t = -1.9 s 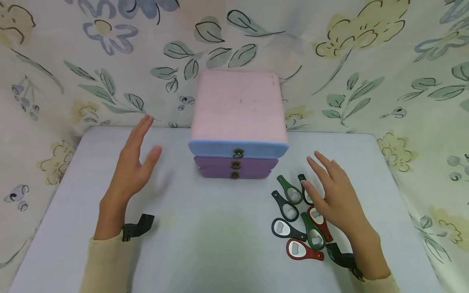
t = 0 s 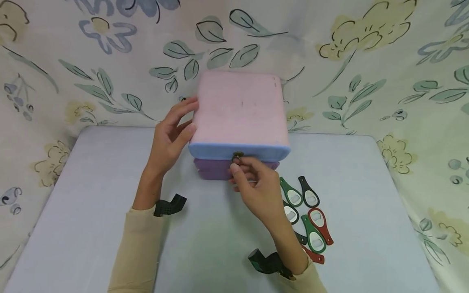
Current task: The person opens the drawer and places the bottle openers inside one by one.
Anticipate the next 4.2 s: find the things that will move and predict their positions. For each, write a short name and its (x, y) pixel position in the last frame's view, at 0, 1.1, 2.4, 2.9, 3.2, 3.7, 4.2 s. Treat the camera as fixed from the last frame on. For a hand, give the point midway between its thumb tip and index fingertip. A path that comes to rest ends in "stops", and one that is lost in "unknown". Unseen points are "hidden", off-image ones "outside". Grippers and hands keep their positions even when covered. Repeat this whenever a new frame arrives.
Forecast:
blue plastic drawer: (239, 151) (239, 151) (240, 158) (241, 165) (241, 169) (241, 174) (241, 177)
right hand: (232, 166) (235, 166) (235, 180) (237, 193) (238, 201) (238, 214) (239, 221)

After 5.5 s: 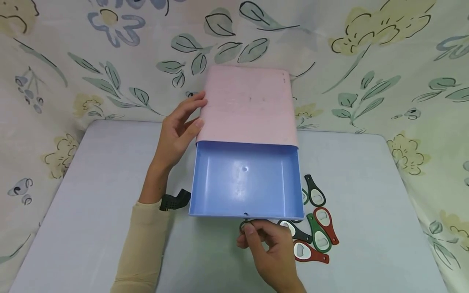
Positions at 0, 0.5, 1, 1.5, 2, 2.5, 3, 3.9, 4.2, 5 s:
right hand: (245, 230) (246, 231) (259, 234) (274, 233) (284, 231) (283, 230) (291, 232) (290, 229) (294, 233) (297, 231)

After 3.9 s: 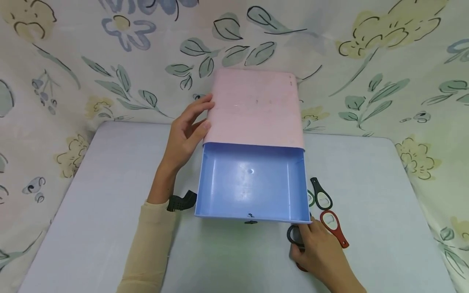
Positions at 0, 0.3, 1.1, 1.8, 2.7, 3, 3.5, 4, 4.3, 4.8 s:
black bottle opener: (299, 237) (300, 237) (307, 235) (313, 230) (331, 205) (332, 200) (327, 184) (312, 172) (290, 171) (258, 171)
right hand: (296, 232) (300, 236) (302, 234) (307, 227) (328, 207) (324, 200) (321, 184) (302, 173) (283, 174) (250, 175)

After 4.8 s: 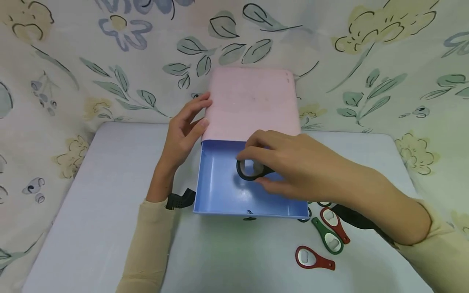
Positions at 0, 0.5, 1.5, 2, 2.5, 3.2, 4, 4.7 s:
black bottle opener: (256, 168) (241, 172) (240, 184) stops
right hand: (248, 172) (235, 177) (225, 191) unknown

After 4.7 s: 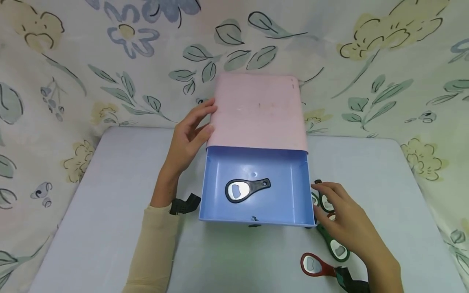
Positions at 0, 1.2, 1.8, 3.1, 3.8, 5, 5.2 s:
black bottle opener: hidden hidden hidden hidden (318, 215) (334, 210) (340, 208)
right hand: (312, 200) (302, 210) (305, 216) (306, 217) (310, 216) (332, 215) (336, 214)

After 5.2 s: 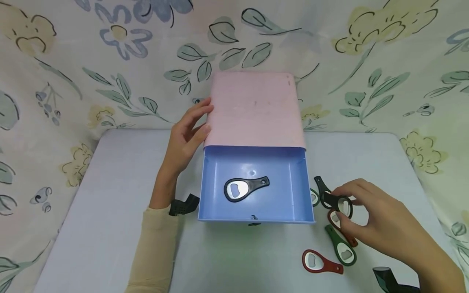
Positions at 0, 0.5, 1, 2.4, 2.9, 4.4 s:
black bottle opener: (339, 204) (336, 197) (325, 186) (255, 160) (238, 169) (238, 177)
right hand: (335, 211) (334, 204) (324, 192) (253, 167) (240, 175) (284, 184)

